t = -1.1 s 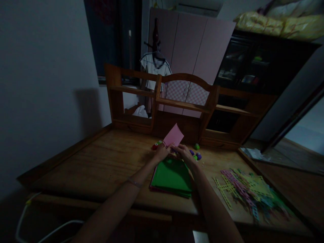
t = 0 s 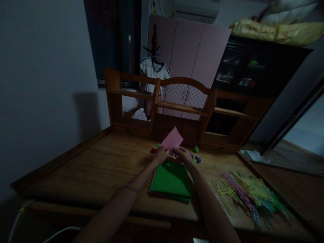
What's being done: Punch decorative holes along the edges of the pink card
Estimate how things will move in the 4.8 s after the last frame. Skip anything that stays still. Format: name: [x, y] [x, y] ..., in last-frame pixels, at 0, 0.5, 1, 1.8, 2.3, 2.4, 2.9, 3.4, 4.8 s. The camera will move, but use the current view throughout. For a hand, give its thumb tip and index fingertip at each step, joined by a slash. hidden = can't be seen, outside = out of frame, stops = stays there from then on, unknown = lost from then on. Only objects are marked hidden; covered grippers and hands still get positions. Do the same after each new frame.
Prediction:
pink card: [173, 139] [173, 141] [172, 139] [167, 137] [163, 136] [164, 136] [165, 137] stops
purple craft punch: [174, 152] [174, 153] [173, 152] [181, 147] [175, 153] [176, 153] [175, 154] [172, 157] [172, 157]
green craft punch: [196, 150] [196, 150] [196, 150] [196, 150] [196, 150] [196, 150] [196, 150] hidden [180, 143]
left hand: [172, 147]/[174, 146] [172, 148]/[173, 147] [171, 147]/[173, 147] [169, 144]/[169, 145] [167, 142]/[167, 149] [167, 143]/[167, 149] [169, 144]/[169, 147] [170, 144]/[169, 145] [169, 144]/[169, 143]
right hand: [175, 148]/[174, 151] [175, 149]/[174, 151] [175, 148]/[173, 151] [179, 147]/[183, 143] [172, 154]/[172, 150] [172, 154]/[172, 151] [171, 153]/[172, 155] [196, 146]/[195, 143] [182, 145]/[183, 145]

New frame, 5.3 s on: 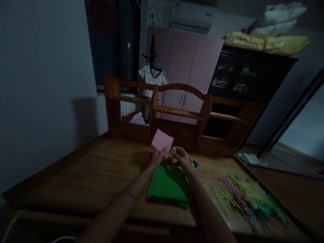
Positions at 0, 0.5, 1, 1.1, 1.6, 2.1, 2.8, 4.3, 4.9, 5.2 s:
pink card: [163, 142] [163, 142] [166, 142] [166, 142] [165, 142] [166, 143] [168, 144] stops
right hand: [173, 153]/[174, 148] [173, 154]/[174, 149] [172, 154]/[173, 149] [173, 153]/[174, 149] [173, 153]/[174, 148] [173, 153]/[172, 155] stops

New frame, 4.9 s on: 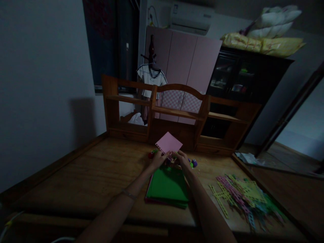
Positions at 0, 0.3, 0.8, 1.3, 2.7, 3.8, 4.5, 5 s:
right hand: [173, 153]/[172, 152] [173, 153]/[171, 153] [177, 149]/[174, 153] [179, 148]/[175, 153] [176, 150]/[175, 155] [174, 151]/[172, 154] [175, 152]/[173, 153] [182, 147]/[180, 153]

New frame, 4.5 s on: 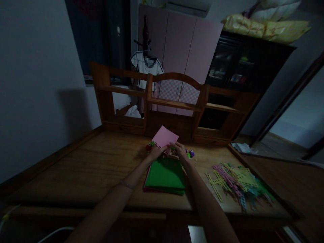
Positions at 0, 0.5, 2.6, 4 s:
pink card: [165, 138] [160, 136] [154, 135] [158, 137]
green craft punch: [173, 148] [177, 143] [167, 146] [169, 147]
left hand: [168, 146]/[169, 146] [165, 142]/[164, 142] [159, 138]/[160, 142] [167, 146]/[166, 147]
right hand: [172, 143]/[170, 145] [179, 138]/[177, 144] [171, 146]/[169, 141] [180, 148]/[178, 143]

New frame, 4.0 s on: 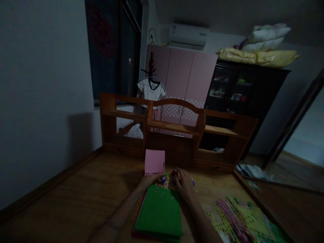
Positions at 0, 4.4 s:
pink card: [155, 163] [162, 166]
red craft punch: [176, 173] [169, 176]
right hand: [178, 176]/[176, 169] [172, 169]/[169, 179]

